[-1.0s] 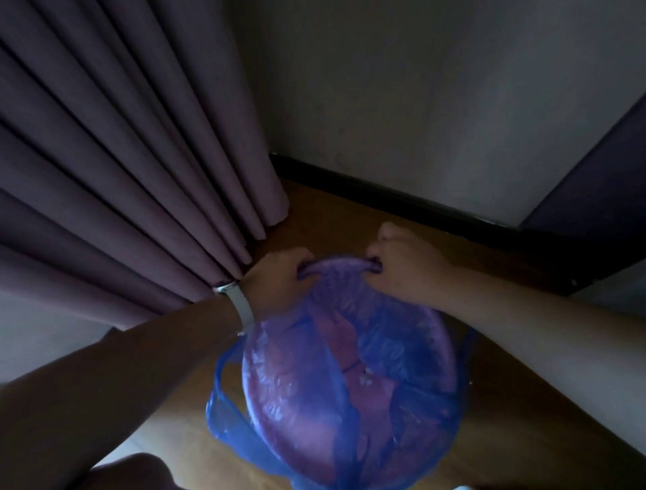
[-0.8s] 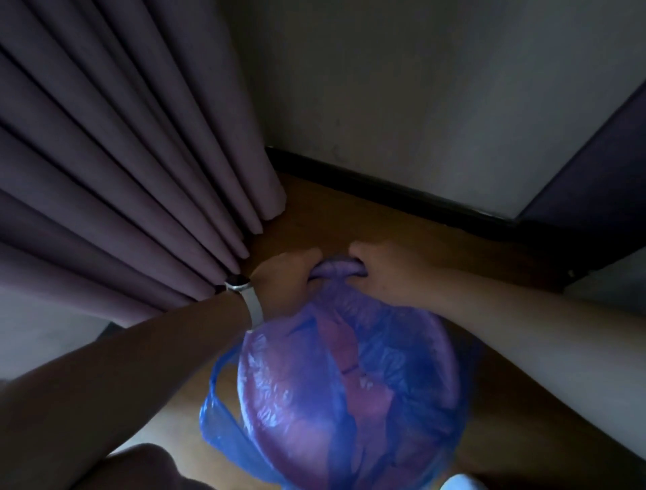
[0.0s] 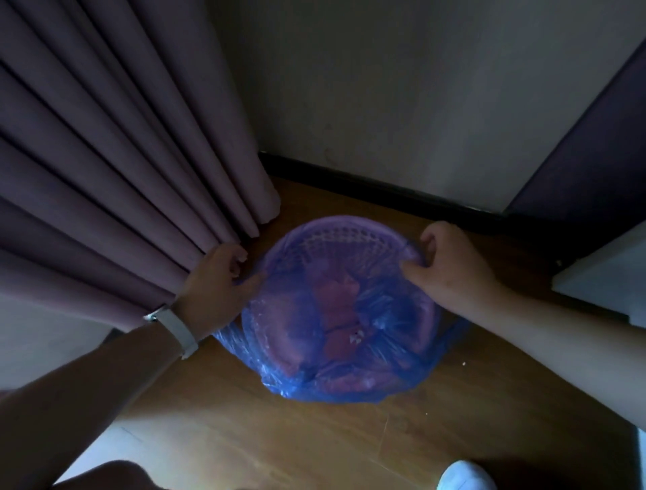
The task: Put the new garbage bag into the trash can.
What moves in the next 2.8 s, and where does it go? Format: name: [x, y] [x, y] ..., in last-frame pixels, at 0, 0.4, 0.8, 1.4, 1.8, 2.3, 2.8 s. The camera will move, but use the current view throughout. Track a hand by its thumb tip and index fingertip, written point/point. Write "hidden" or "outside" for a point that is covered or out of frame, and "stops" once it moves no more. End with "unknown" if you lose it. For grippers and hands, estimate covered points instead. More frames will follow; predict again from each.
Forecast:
pink plastic mesh trash can: [341, 306] [343, 303] [338, 274] [336, 277] [334, 269] [334, 267] [335, 254]
blue plastic garbage bag: [343, 318] [344, 316] [340, 286] [337, 291] [336, 281] [336, 277] [337, 262]
left hand: [262, 272]/[246, 260] [270, 292]/[259, 293] [279, 255]/[264, 259] [306, 340]/[300, 318] [289, 325]/[284, 324] [332, 333]/[323, 330] [302, 308]/[310, 301]
right hand: [402, 263]/[421, 250] [408, 268]/[408, 274] [401, 240]/[398, 248] [374, 345]/[375, 317] [382, 326]/[382, 318] [354, 337]/[362, 328] [377, 303]/[378, 300]

